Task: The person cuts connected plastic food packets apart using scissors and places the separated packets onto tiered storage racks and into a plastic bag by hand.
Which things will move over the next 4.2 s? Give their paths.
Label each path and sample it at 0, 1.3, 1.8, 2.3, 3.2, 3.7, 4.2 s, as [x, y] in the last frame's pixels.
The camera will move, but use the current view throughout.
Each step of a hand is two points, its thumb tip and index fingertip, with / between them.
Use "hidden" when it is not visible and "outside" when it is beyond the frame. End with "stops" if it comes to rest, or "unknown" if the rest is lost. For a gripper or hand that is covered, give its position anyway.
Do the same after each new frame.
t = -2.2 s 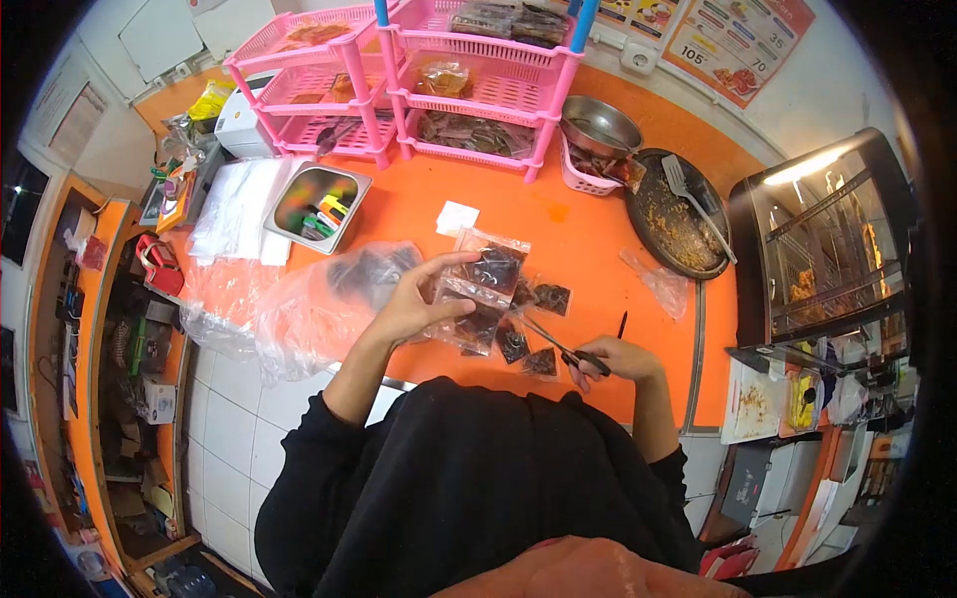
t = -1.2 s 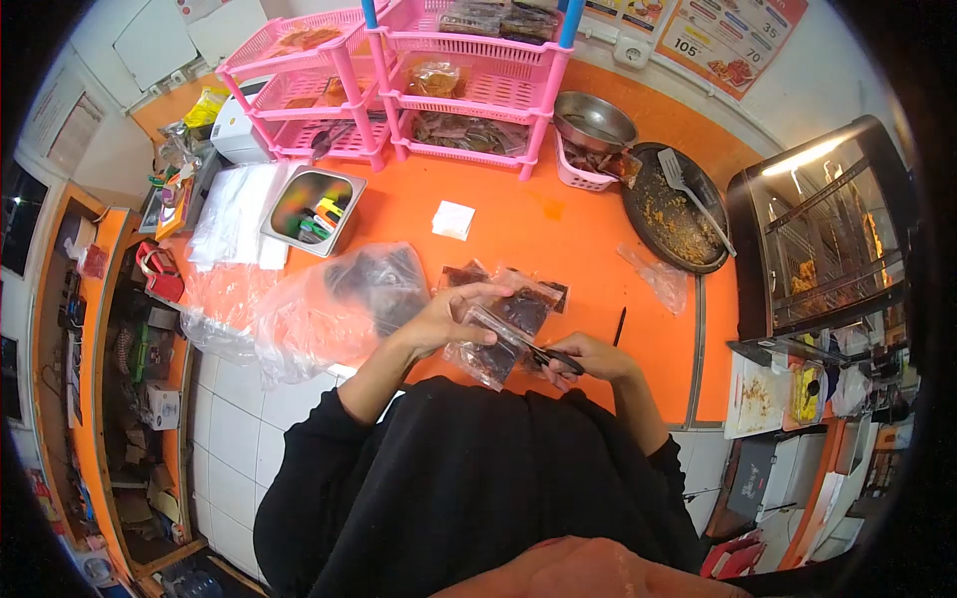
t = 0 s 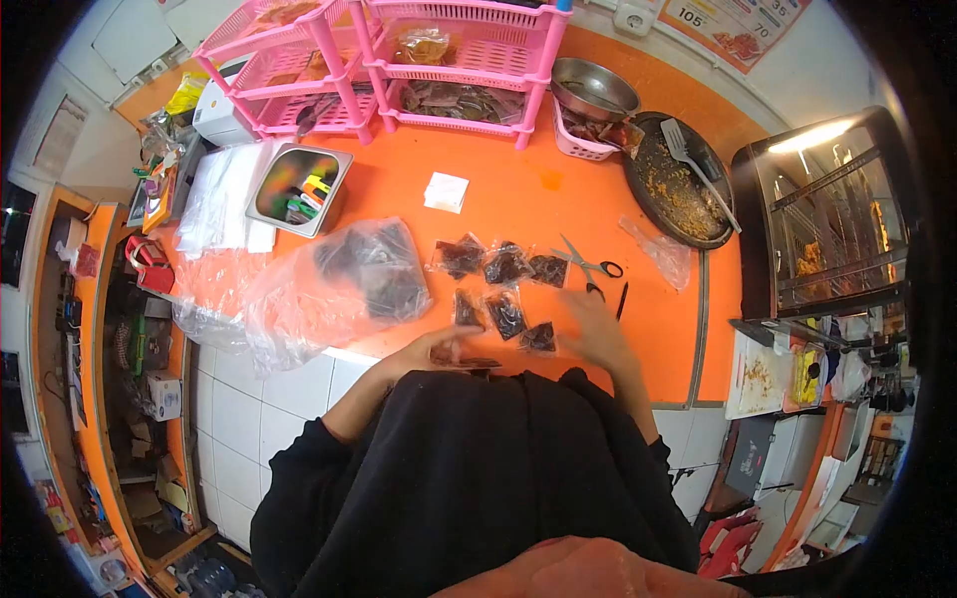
joined pair of dark food packets: [467, 359] outside outside hidden hidden hidden hidden
small dark food packet: [505, 315] [527, 288] outside outside hidden hidden hidden
small dark food packet: [538, 338] [533, 296] [513, 19] outside hidden hidden hidden
left hand: [466, 374]/[480, 342] outside outside outside outside outside outside
right hand: [560, 333]/[570, 299] [514, 298]/[536, 280] [507, 46]/[509, 18] outside outside outside outside

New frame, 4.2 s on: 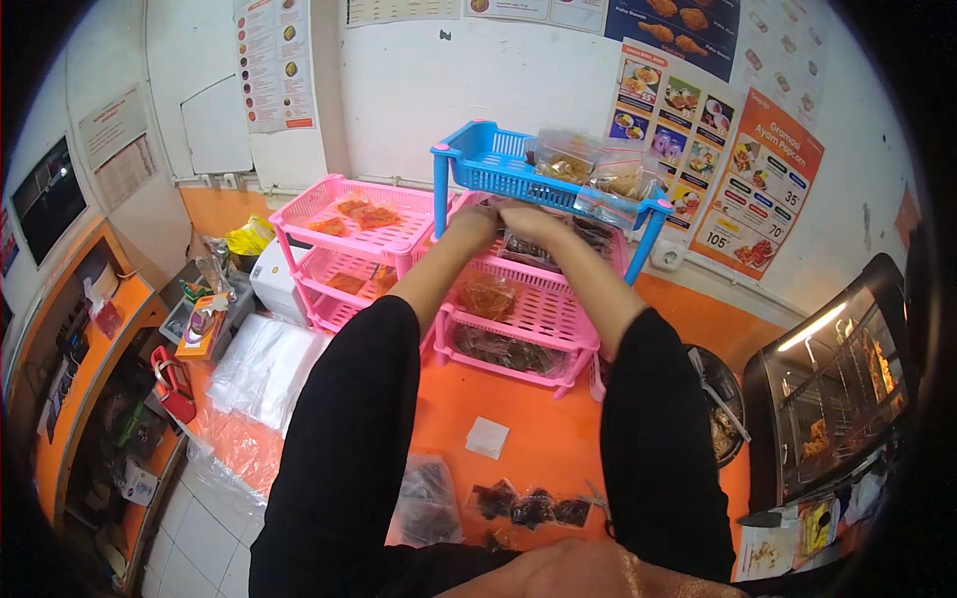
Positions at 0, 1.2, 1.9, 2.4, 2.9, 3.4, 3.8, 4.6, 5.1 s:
small dark food packet: [493, 499] [493, 499] [499, 488] [515, 223] [494, 222] [481, 220] hidden hidden hidden
small dark food packet: [532, 508] [532, 508] [532, 508] [532, 508] [532, 508] [532, 508] [532, 508] [525, 510] [514, 268]
small dark food packet: [571, 511] [571, 511] [580, 506] [527, 511] [553, 453] [508, 247] hidden hidden hidden
small dark food packet: [496, 540] [496, 540] [496, 540] [496, 540] [496, 540] [496, 540] [496, 540] [500, 534] [508, 463]

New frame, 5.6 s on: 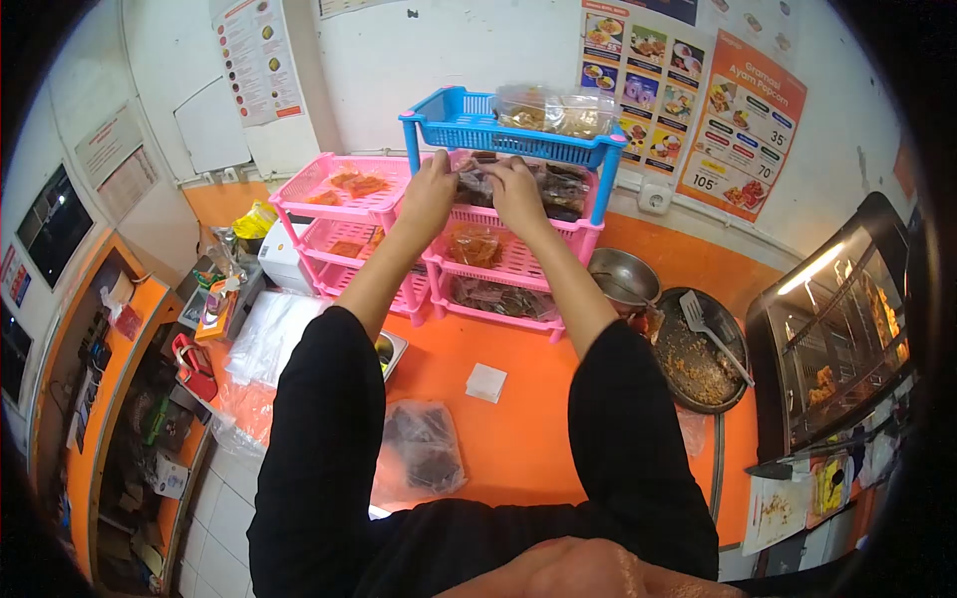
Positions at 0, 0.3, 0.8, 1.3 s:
clear plastic bag of dark packets: [419, 450] [419, 450] [419, 450] [381, 467]
left hand: [449, 184]/[455, 173] [456, 189]/[460, 186] [445, 287]/[436, 259] [374, 464]/[326, 433]
right hand: [488, 181]/[480, 169] [559, 298]/[553, 286] [574, 448]/[573, 436] [425, 468]/[463, 425]

